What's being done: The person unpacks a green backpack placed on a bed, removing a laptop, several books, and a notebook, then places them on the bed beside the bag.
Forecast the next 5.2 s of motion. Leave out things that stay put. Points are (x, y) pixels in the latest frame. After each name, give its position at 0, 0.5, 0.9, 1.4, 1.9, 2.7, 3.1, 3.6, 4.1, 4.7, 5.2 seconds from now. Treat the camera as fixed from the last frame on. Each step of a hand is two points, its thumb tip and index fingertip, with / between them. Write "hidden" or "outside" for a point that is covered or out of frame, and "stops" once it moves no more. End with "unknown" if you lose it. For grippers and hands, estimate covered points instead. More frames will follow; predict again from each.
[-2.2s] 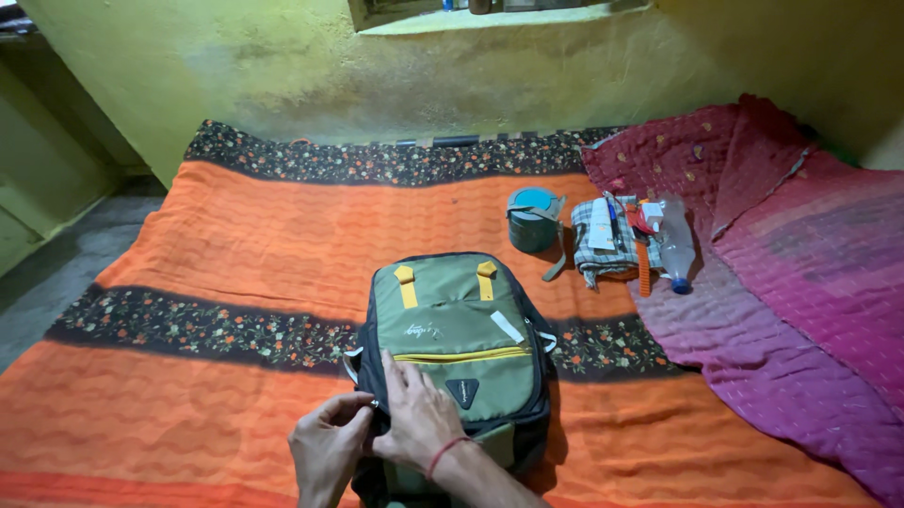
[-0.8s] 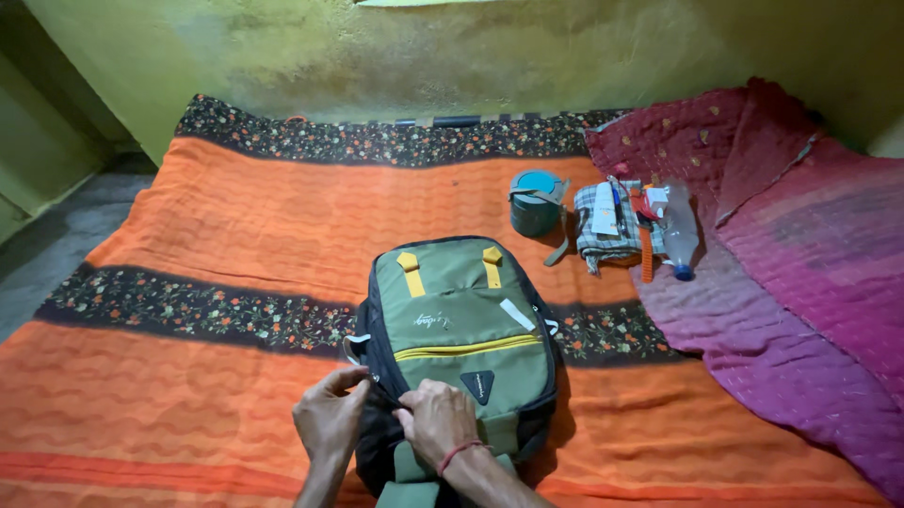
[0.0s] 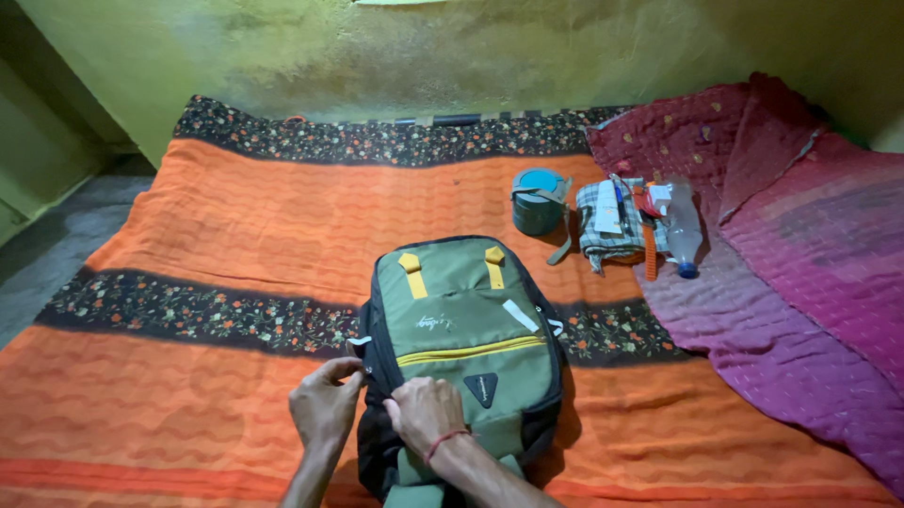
green backpack: (462, 350) (462, 354) (456, 353) (452, 347) (445, 348) (441, 359) (441, 359) (456, 352) (381, 344) (324, 351) (308, 358)
left hand: (362, 371)/(359, 363) (357, 368)/(358, 361) (344, 350)/(341, 346) (346, 335)/(342, 330) (358, 349)/(350, 341) (457, 377)/(448, 379) (426, 385)/(411, 377) (383, 371)/(360, 368) (312, 364)/(304, 371) (249, 397)/(236, 402) (300, 409)/(282, 386)
right hand: (384, 403)/(401, 403) (366, 397)/(381, 378) (378, 399)/(385, 387) (379, 397)/(386, 387) (411, 411)/(419, 407) (479, 366)/(474, 354) (474, 350)/(475, 340) (501, 358)/(517, 349) (416, 344)/(432, 324) (358, 356)/(394, 329) (331, 369)/(341, 348)

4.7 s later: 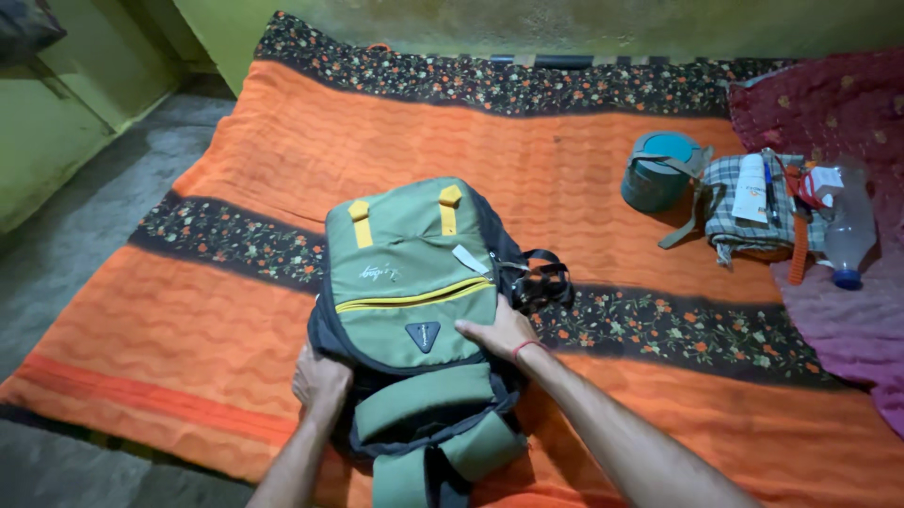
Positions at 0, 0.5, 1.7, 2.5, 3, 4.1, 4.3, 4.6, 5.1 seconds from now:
green backpack: (420, 313) (410, 317) (414, 316) (417, 311) (412, 307) (405, 287) (402, 287) (402, 276) (402, 276)
large black laptop case: hidden hidden (492, 335) (504, 323) (499, 327) (588, 427) (621, 435) (671, 442) (748, 414)
left hand: (342, 348)/(329, 351) (397, 377)/(381, 348) (411, 391)/(368, 363) (392, 395)/(377, 372) (371, 361)/(351, 373) (433, 334)/(418, 346) (448, 336)/(431, 349) (503, 360)/(471, 377) (594, 336)/(579, 339)
right hand: (459, 327)/(496, 301) (436, 343)/(445, 319) (483, 345)/(486, 355) (497, 330)/(492, 337) (491, 339)/(488, 348) (752, 374)/(742, 381) (814, 378)/(794, 388) (861, 374)/(824, 383) outside/(872, 383)

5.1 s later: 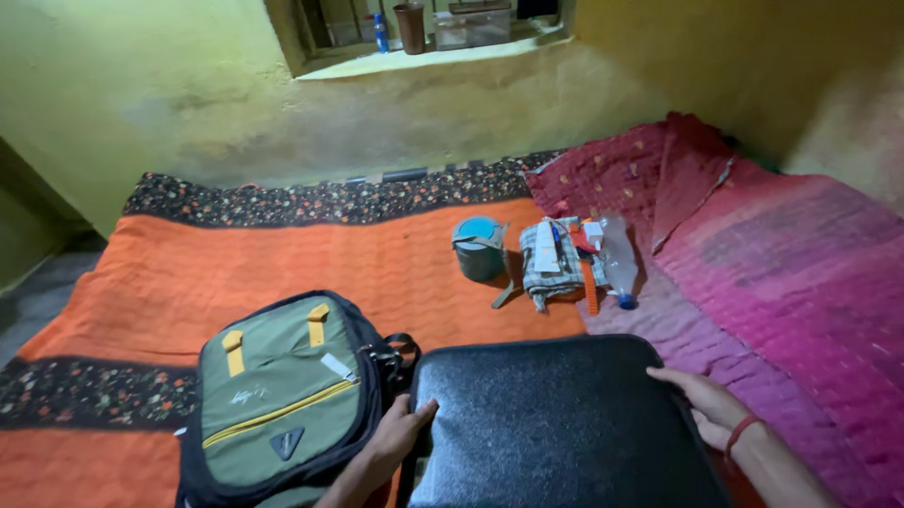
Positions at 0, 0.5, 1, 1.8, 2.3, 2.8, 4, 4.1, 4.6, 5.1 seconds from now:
green backpack: (282, 406) (282, 406) (282, 406) (282, 406) (282, 406) (282, 406) (282, 406) (298, 409) (313, 422) (317, 423)
large black laptop case: (562, 430) (562, 370) (556, 370) (554, 367) (575, 379) stops
left hand: (436, 399)/(430, 406) (472, 351)/(461, 353) (485, 361)/(471, 348) (493, 392)/(493, 366) (542, 380)/(535, 335) (531, 368)/(504, 339) (377, 429)/(360, 403) (364, 459)/(346, 414) (308, 436)/(301, 426) (300, 436)/(275, 434)
right hand: (651, 372)/(638, 379) (642, 337)/(650, 313) (631, 339)/(643, 317) (610, 358)/(635, 332) (497, 361)/(498, 334) (562, 345)/(576, 317) (486, 365)/(496, 360) (457, 368)/(464, 366) (368, 423)/(370, 429) (360, 425)/(368, 419)

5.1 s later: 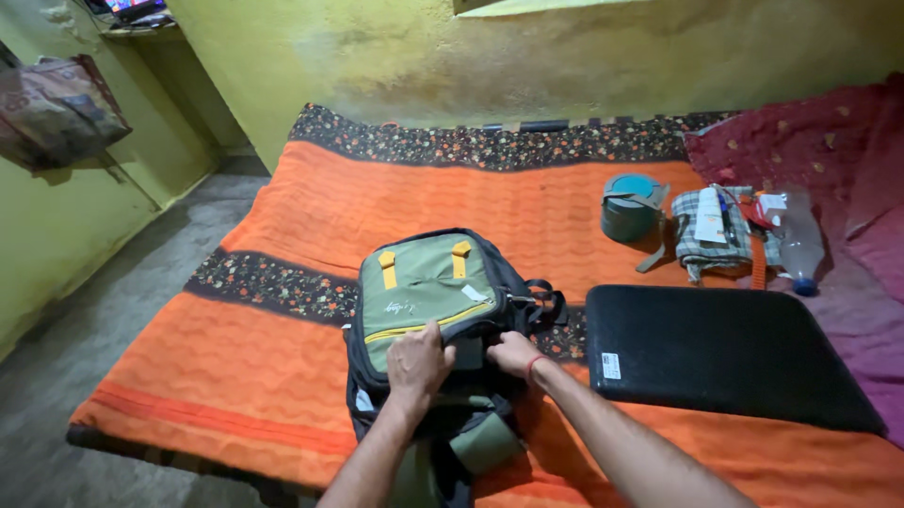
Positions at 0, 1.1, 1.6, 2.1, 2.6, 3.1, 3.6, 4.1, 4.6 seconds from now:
green backpack: (435, 346) (431, 332) (429, 336) (431, 335) (439, 335) (431, 338) (419, 332) (419, 322) (419, 322)
light blue book: hidden (488, 336) (503, 342) (500, 343) (502, 342) (535, 341) (544, 356) (616, 369) (701, 357)
left hand: (453, 346)/(432, 340) (447, 339)/(428, 349) (460, 340)/(438, 351) (452, 338)/(425, 344) (413, 319)/(397, 326) (479, 347)/(471, 343) (483, 354)/(454, 348) (531, 352)/(527, 359) (600, 360)/(595, 346)
right hand: (488, 352)/(493, 349) (521, 328)/(496, 326) (482, 349)/(477, 356) (477, 353)/(478, 357) (499, 348)/(491, 347) (529, 360)/(520, 354) (593, 369)/(578, 360) (707, 376)/(680, 364) (794, 367)/(783, 355)

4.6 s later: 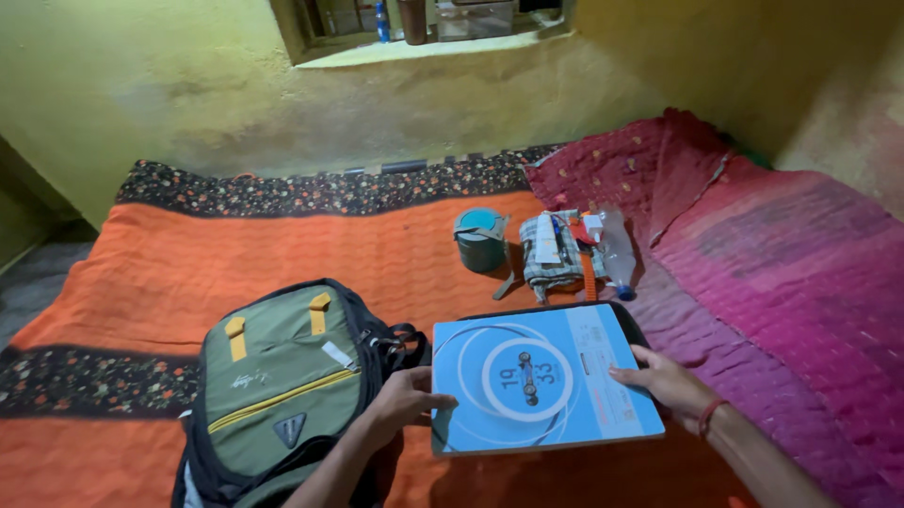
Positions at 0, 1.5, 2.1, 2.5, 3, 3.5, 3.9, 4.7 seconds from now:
green backpack: (282, 398) (282, 398) (282, 398) (282, 398) (282, 398) (282, 398) (297, 412) (303, 411)
light blue book: (540, 378) (560, 358) (561, 354) (557, 356) (553, 351) (568, 349) stops
left hand: (452, 400)/(451, 385) (493, 378)/(487, 355) (514, 404)/(507, 364) (513, 404)/(495, 365) (477, 398)/(452, 360) (383, 401)/(366, 361) (350, 461)/(336, 392) (266, 423)/(263, 423)
right hand: (612, 372)/(607, 361) (627, 357)/(640, 340) (636, 378)/(648, 350) (633, 379)/(640, 353) (616, 371)/(610, 340) (487, 357)/(478, 333) (395, 383)/(386, 358) (339, 434)/(339, 429)

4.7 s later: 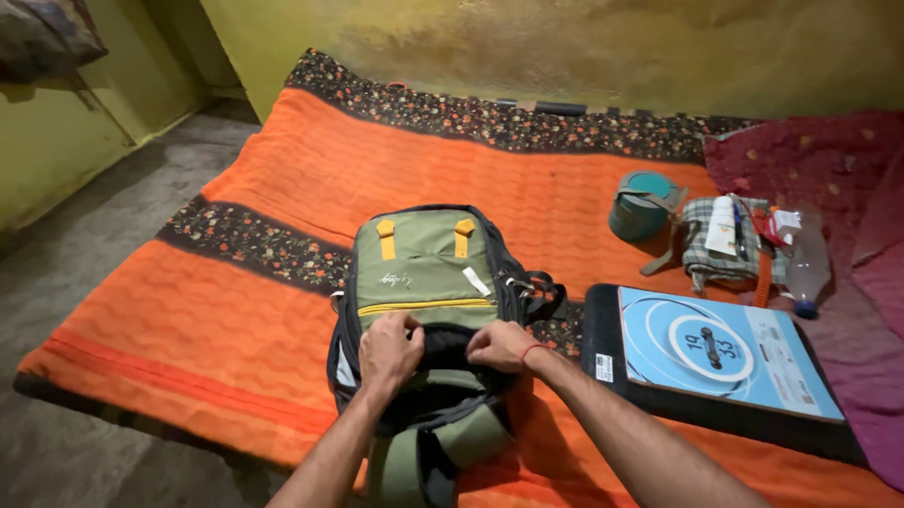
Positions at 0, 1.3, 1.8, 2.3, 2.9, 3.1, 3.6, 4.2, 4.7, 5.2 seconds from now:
green backpack: (431, 325) (433, 319) (434, 324) (428, 319) (422, 307) stops
black hardcover notebook: hidden hidden (454, 318) (463, 330) (482, 328) (490, 338) (529, 363) (609, 389) (660, 343) (722, 328)
left hand: (420, 326)/(416, 325) (407, 310)/(423, 273) (405, 315)/(419, 279) (419, 330)/(413, 300) (423, 328)/(411, 344) (435, 334)/(423, 352) (488, 360)/(483, 382) (559, 371)/(568, 350) (626, 406)/(579, 312) (659, 383)/(624, 306)
right hand: (473, 357)/(471, 352) (446, 316)/(453, 330) (472, 333)/(473, 339) (481, 333)/(477, 350) (525, 324)/(527, 340) (543, 330)/(543, 346) (592, 367)/(585, 396) (675, 351)/(644, 353) (725, 364)/(706, 359) (783, 362)/(763, 357)

